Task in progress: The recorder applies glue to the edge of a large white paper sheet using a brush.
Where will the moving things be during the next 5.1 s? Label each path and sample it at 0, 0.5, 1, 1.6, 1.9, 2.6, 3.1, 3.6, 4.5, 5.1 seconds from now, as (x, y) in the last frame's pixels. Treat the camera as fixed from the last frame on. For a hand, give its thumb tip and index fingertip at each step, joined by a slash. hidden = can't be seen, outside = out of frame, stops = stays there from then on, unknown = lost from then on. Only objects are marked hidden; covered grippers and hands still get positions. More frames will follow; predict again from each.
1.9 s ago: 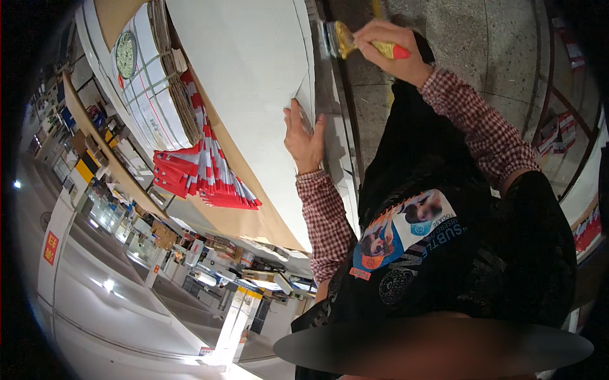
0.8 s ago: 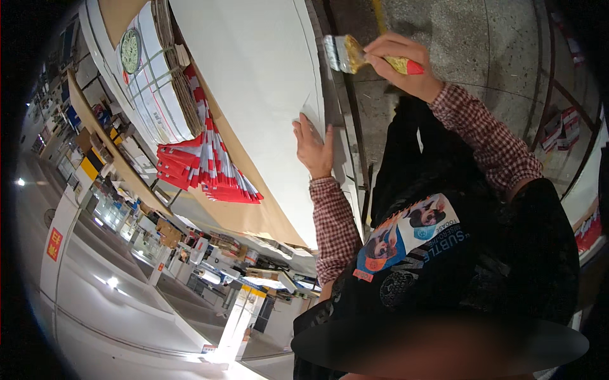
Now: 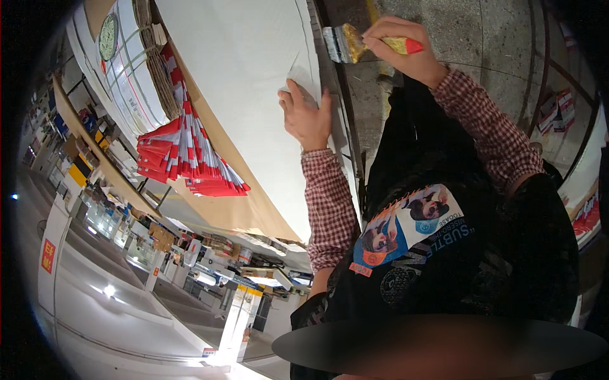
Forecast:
paintbrush with yellow and red handle: (369, 45) (377, 47) (369, 58) (395, 84) (371, 69) (379, 103) (416, 79) (376, 97) (387, 125) (377, 128)
left hand: (327, 92)/(287, 79) (334, 117)/(294, 101) (324, 120)/(296, 103) (345, 122)/(302, 118) (331, 134)/(301, 119) (339, 125)/(300, 114) (340, 137)/(302, 132) (329, 147)/(303, 134) (344, 138)/(308, 135) (336, 161)/(312, 148)
right hand: (371, 42)/(368, 40) (378, 47)/(375, 43) (368, 58)/(365, 55) (397, 80)/(393, 78) (369, 68)/(367, 64) (381, 101)/(378, 99) (427, 82)/(419, 80) (379, 97)/(374, 94) (390, 125)/(385, 123) (377, 129)/(377, 126)

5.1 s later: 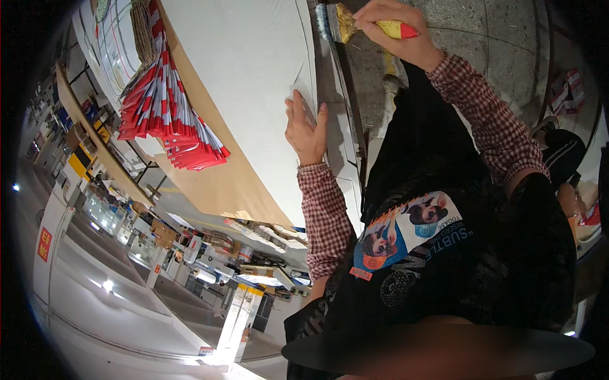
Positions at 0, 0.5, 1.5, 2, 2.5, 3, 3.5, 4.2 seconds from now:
paintbrush with yellow and red handle: (364, 26) outside (365, 58) (384, 76) (364, 81) (378, 97) (368, 96) (366, 112)
left hand: (325, 106)/(294, 92) (323, 108)/(296, 94) (329, 101)/(296, 88) (344, 119)/(301, 113) (329, 129)/(301, 116) (343, 118)/(301, 116) (332, 138)/(302, 128) (332, 139)/(303, 127)
right hand: (364, 27)/(362, 22) outside (369, 59)/(364, 58) (386, 78)/(383, 76) (365, 82)/(361, 78) (382, 97)/(378, 95) (370, 96)/(366, 94) (365, 115)/(365, 112)

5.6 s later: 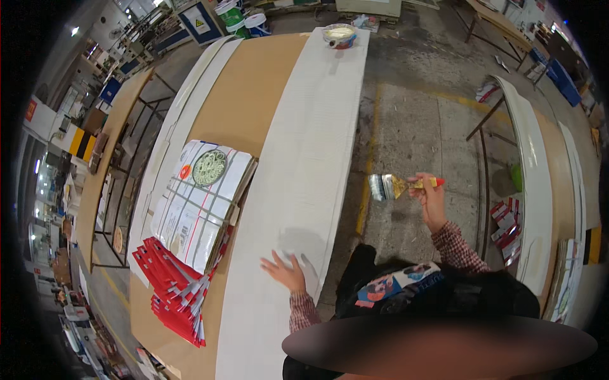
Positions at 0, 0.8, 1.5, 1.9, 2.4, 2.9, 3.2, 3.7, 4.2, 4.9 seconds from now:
paintbrush with yellow and red handle: (405, 185) (348, 22) (340, 32) (340, 27) (339, 29) (347, 26) (295, 53) (201, 139) (220, 169) (376, 330)
left hand: (294, 256)/(274, 250) (316, 215)/(297, 222) (338, 192)/(318, 200) (337, 189)/(317, 197) (342, 192)/(323, 199) (351, 239)/(336, 249) (371, 270)/(358, 285) (316, 353)/(285, 369) (306, 339)/(262, 316) (302, 343)/(260, 324)
right hand: (428, 175)/(418, 176) (350, 15)/(350, 17) (334, 26)/(337, 25) (333, 20)/(338, 20) (333, 25)/(336, 24) (354, 7)/(347, 11) (312, 39)/(306, 45) (209, 97)/(208, 112) (227, 138)/(223, 156) (408, 319)/(394, 321)

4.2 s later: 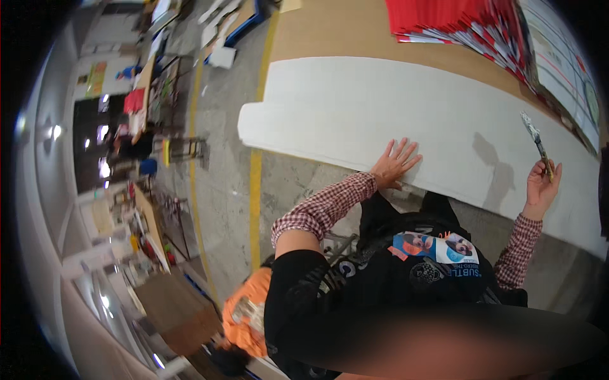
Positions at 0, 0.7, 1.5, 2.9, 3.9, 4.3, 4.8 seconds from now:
paintbrush with yellow and red handle: (540, 149) (432, 259) (414, 243) (400, 222) (389, 233) (390, 226) (383, 220)
left hand: (398, 188)/(419, 154) (399, 189)/(418, 159) (391, 181)/(415, 153) (371, 169)/(391, 147) (360, 175)/(376, 148) (347, 167)/(367, 143) (350, 167)/(369, 144)
right hand: (558, 164)/(549, 159) (439, 279)/(437, 270) (419, 249)/(417, 245) (409, 225)/(406, 220) (394, 238)/(392, 232) (393, 230)/(392, 226) (385, 221)/(385, 219)

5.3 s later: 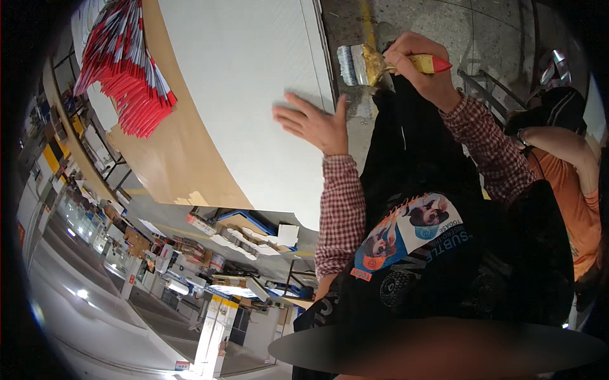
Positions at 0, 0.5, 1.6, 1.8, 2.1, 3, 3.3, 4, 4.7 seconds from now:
paintbrush with yellow and red handle: (391, 65) (377, 49) (390, 101) (375, 88) (379, 121) (386, 131) (373, 135) (387, 169) (373, 168)
left hand: (343, 99)/(288, 94) (326, 127)/(291, 109) (336, 153)/(297, 140) (326, 157)/(297, 141) (327, 153)/(296, 138) (333, 173)/(301, 159) (327, 175)/(302, 158) (344, 165)/(304, 162) (330, 187)/(306, 173)
right hand: (394, 58)/(393, 62) (375, 47)/(376, 47) (389, 99)/(390, 97) (375, 89)/(374, 86) (377, 116)/(377, 116) (386, 128)/(385, 127) (371, 130)/(373, 129) (390, 167)/(387, 167) (374, 166)/(374, 164)

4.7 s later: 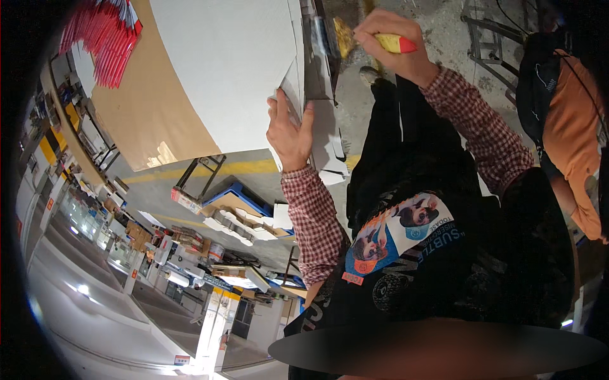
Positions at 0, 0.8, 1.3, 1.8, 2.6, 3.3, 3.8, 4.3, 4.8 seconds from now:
paintbrush with yellow and red handle: (363, 40) (395, 80) (371, 83) (387, 101) (372, 107) (403, 133) (388, 129) (381, 140) (385, 143)
left hand: (311, 105)/(278, 91) (337, 118)/(288, 109) (320, 125)/(288, 108) (341, 120)/(296, 116) (323, 140)/(294, 123) (343, 136)/(302, 130) (323, 154)/(299, 127) (330, 154)/(303, 126) (337, 145)/(308, 121)
right hand: (362, 35)/(362, 34) (395, 75)/(393, 75) (372, 79)/(369, 77) (388, 97)/(389, 97) (372, 102)/(375, 103) (407, 128)/(403, 127) (387, 127)/(389, 124) (381, 139)/(384, 138) (389, 141)/(387, 140)

